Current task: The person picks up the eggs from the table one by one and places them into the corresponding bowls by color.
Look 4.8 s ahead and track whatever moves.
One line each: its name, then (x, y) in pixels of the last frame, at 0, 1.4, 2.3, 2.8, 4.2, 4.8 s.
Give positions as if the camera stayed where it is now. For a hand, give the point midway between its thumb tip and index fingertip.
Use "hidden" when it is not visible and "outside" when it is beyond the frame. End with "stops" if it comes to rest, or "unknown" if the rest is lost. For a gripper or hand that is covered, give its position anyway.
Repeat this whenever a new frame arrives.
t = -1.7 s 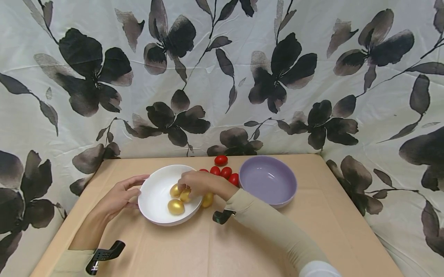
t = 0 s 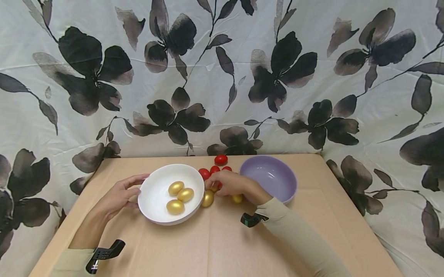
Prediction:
golden egg: (207, 199) (213, 202) (214, 199) (214, 195) (202, 186) (195, 185)
right hand: (209, 195) (210, 206) (211, 202) (211, 199) (199, 188) (192, 187)

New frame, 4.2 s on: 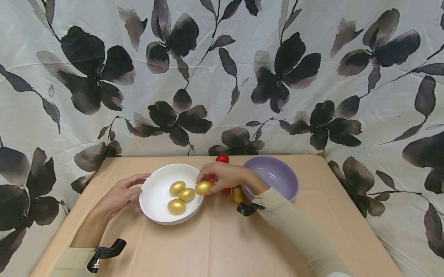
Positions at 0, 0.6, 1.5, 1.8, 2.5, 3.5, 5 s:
golden egg: (204, 188) (196, 186) (192, 187) (190, 191) (188, 195) (186, 199) (188, 204)
right hand: (201, 190) (194, 188) (189, 189) (189, 192) (186, 196) (184, 201) (202, 185)

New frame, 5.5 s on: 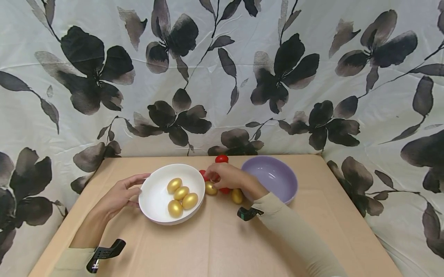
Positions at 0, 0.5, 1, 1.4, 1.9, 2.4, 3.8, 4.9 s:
golden egg: (211, 189) (211, 189) (210, 190) (209, 190) (209, 191) (211, 189) (210, 179) (201, 179)
right hand: (207, 183) (206, 187) (204, 191) (204, 192) (205, 193) (206, 192) (207, 181) (196, 181)

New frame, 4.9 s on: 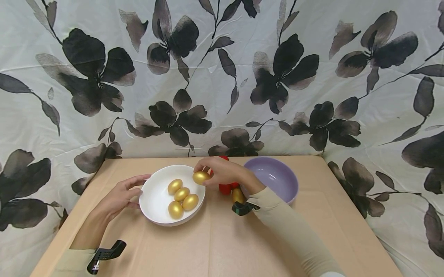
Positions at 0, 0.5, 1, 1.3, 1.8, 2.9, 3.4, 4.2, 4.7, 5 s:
golden egg: (202, 178) (196, 182) (190, 185) (188, 186) (188, 188) (188, 187) (182, 189) stops
right hand: (197, 179) (192, 183) (187, 187) (185, 189) (184, 191) (187, 193) (186, 190) (211, 178) (215, 187) (216, 191)

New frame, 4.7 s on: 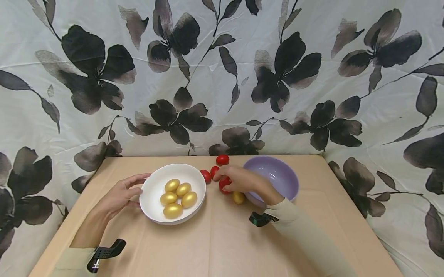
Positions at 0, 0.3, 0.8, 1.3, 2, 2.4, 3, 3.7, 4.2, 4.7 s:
golden egg: (238, 197) (238, 197) hidden hidden (225, 202) (220, 208) (219, 209) (218, 208) (218, 206) (216, 199)
right hand: (216, 186) (217, 191) (217, 197) (220, 197) (218, 202) (215, 209) (214, 212) (214, 211) (215, 209) (212, 201)

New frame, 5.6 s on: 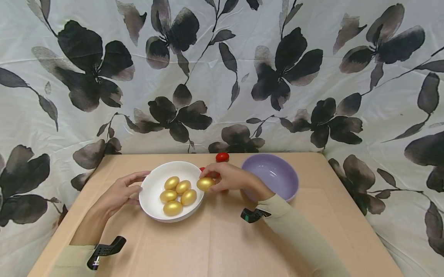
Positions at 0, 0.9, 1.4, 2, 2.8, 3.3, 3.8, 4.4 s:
golden egg: (205, 184) (193, 186) (189, 196) (190, 197) (186, 205) stops
left hand: (144, 182) (144, 182) (144, 182) (145, 181) (145, 181) (146, 173) (154, 161) (169, 163)
right hand: (203, 186) (190, 188) (186, 196) (187, 200) (196, 182) (216, 171) (241, 161) (270, 154)

